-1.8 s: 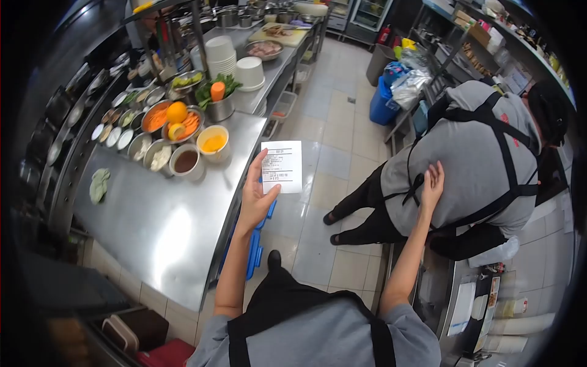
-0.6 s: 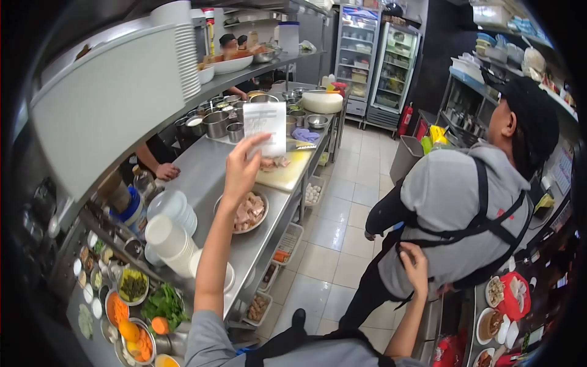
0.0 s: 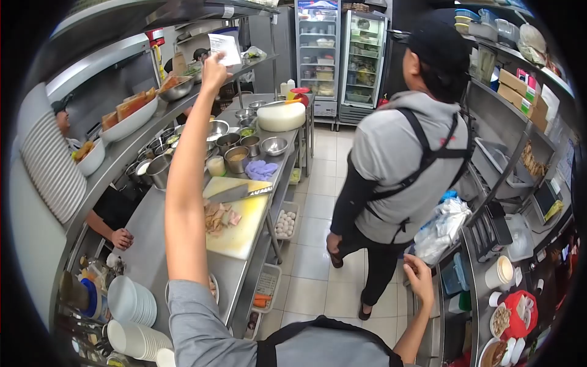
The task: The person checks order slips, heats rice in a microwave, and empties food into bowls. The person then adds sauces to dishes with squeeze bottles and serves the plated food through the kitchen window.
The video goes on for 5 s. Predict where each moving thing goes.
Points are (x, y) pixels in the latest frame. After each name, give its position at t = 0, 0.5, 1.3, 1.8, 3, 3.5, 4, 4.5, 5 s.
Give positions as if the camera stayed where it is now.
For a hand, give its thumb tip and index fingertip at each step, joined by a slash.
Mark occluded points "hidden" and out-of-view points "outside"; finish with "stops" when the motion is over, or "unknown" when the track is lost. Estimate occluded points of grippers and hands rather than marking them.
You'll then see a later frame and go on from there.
white paper order slip: (225, 49) (225, 17) hidden hidden hidden hidden hidden hidden hidden
bamboo steamer of meat on a white plate: hidden hidden (496, 351) (496, 351) (496, 356) (491, 362) stops
left hand: (219, 66)/(224, 52) (230, 28)/(225, 20) (340, 97)/(333, 84) (466, 258)/(477, 241) (485, 349)/(485, 345) (476, 365)/(475, 359) (477, 360)/(478, 351) (479, 361)/(479, 352) outside
right hand: (405, 268)/(406, 258) (373, 273)/(377, 271) (375, 288)/(374, 292) outside/(378, 366) unknown

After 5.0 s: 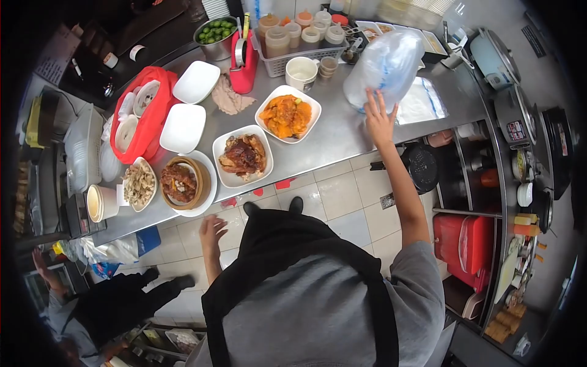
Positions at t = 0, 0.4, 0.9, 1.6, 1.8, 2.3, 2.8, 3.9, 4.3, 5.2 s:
white bowl of roast chicken on rice: (243, 156) (243, 156) (244, 158) (234, 149) (232, 147) (228, 143) (238, 105) (241, 110) (241, 90) (240, 93)
squeeze bottle of brown sauce: (309, 39) (309, 39) (309, 35) (259, 82) (229, 90) (259, 79) (279, 34) (310, 37) stops
squeeze bottle of dark sauce: (333, 38) (333, 38) (333, 38) (333, 38) (333, 38) (333, 38) (333, 38) (334, 31) (276, 39) (278, 34)
left hand: (209, 216)/(211, 213) (226, 188)/(218, 177) (235, 188)/(224, 176) (227, 182)/(210, 164) (227, 179)/(209, 161) (223, 177)/(210, 159) (224, 148)/(219, 127) (229, 144)/(217, 119) (230, 120)/(216, 97) (231, 120)/(218, 101)
right hand: (370, 115)/(367, 110) (325, 67)/(326, 59) (299, 43)/(321, 37) (247, 112)/(228, 107) (227, 115)/(215, 113) (248, 102)/(233, 99) (278, 51)/(286, 23) (323, 36)/(342, 23) (284, 65)/(271, 37) (261, 54)/(245, 50)

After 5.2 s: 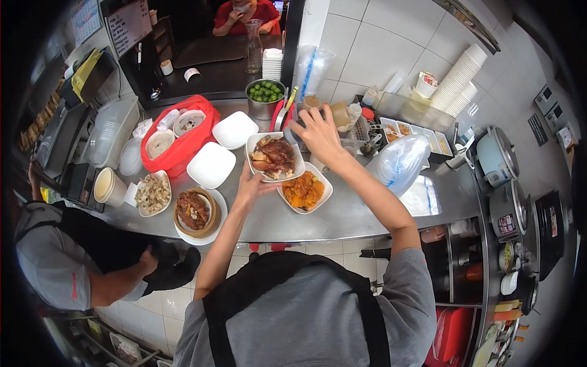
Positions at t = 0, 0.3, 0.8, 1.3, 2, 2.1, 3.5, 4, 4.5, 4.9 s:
white bowl of roast chicken on rice: (274, 157) (272, 155) (287, 143) (253, 207) (249, 209) (250, 207) (256, 200) stops
squeeze bottle of dark sauce: (321, 121) (326, 127) (330, 122) (360, 121) (358, 129) stops
left hand: (262, 177)/(255, 157) (260, 176)/(253, 156) (269, 169)/(268, 151) (240, 235)/(232, 213) (243, 235)/(233, 218) (246, 233)/(234, 217) (253, 160)/(251, 149) (237, 178)/(234, 176) (238, 185)/(233, 182) (231, 187)/(231, 187)
right hand: (304, 133)/(294, 125) (312, 137)/(304, 130) (331, 140)/(338, 115) (351, 125)/(369, 117) (274, 181)/(283, 185) (277, 183)/(286, 187) (271, 147)/(274, 145) (260, 165)/(258, 162) (248, 178)/(246, 177) (260, 173)/(258, 173)

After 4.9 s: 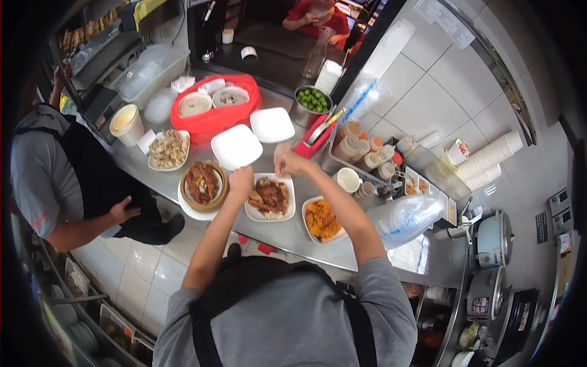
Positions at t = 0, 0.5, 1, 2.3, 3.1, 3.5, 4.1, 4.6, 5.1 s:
white bowl of roast chicken on rice: (270, 197) (275, 199) (273, 196) (275, 195) (278, 194) (278, 199) (276, 195) (269, 188) (273, 63)
left hand: (248, 177)/(248, 176) (249, 186)/(248, 185) (265, 176)/(261, 175) (252, 188)/(250, 189) (257, 178)/(255, 175) (251, 195)/(252, 188) (253, 204)/(252, 186) (245, 197)/(241, 181) (257, 79)/(253, 69)
right hand: (281, 175)/(278, 174) (281, 175)/(282, 171) (283, 178)/(283, 173) (283, 174)/(285, 168) (285, 178)/(288, 172) (281, 178)/(284, 171) (286, 176)/(286, 171) (297, 168)/(297, 168) (343, 216)/(345, 224)

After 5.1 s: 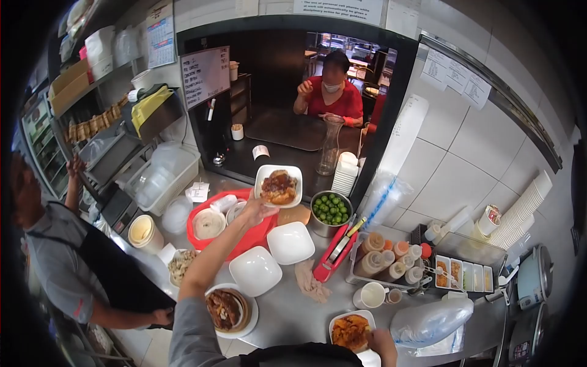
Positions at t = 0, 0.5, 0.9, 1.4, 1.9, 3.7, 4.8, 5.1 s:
white bowl of roast chicken on rice: (279, 186) (276, 171) (265, 161) (264, 160) (265, 160) hidden (255, 146) (255, 146)
white bowl of orange food: (352, 332) (355, 336) (338, 334) (334, 317) (292, 192) hidden (282, 156) (282, 156)
bamboo steamer of meat on a white plate: (229, 310) (229, 310) (229, 310) (229, 310) (229, 310) (229, 310) (231, 325) (224, 247)
left hand: (266, 200)/(261, 187) (270, 173)/(265, 172) (256, 165)/(251, 164) (250, 159)/(252, 161) (258, 155)/(259, 160) unknown
right hand: (366, 333)/(369, 338) (370, 347)/(378, 343) (356, 350)/(362, 342) (363, 327)/(367, 316) (308, 204)/(314, 202) unknown

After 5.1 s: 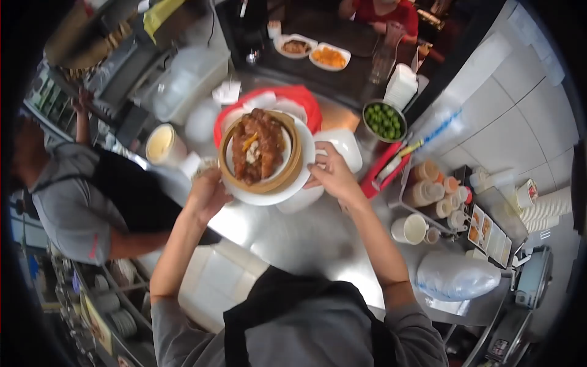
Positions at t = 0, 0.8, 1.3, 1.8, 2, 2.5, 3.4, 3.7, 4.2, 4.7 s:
bamboo steamer of meat on a white plate: (263, 154) (272, 68) (275, 68) (280, 63) stops
white bowl of pale chopped meat: (204, 169) (204, 169) (204, 169) (204, 169) (204, 169) (204, 169) (242, 134) (304, 61) (318, 63) (332, 68)
left hand: (224, 166)/(238, 162) (253, 69)/(261, 71) (255, 71)/(263, 74) (261, 66)/(266, 71) (261, 63)/(270, 65) (233, 33)/(236, 36) (156, 165)/(159, 157) (167, 144)/(171, 137) (205, 112)/(209, 104) (396, 76)/(403, 73)
right hand: (308, 164)/(309, 145) (291, 75)/(294, 72) (305, 71)/(312, 71) (339, 66)/(341, 64) (339, 63)/(340, 63) (242, 170)/(242, 167) (277, 147)/(275, 133) (333, 80)/(334, 76) (330, 77)/(329, 76) (329, 125)/(330, 128)

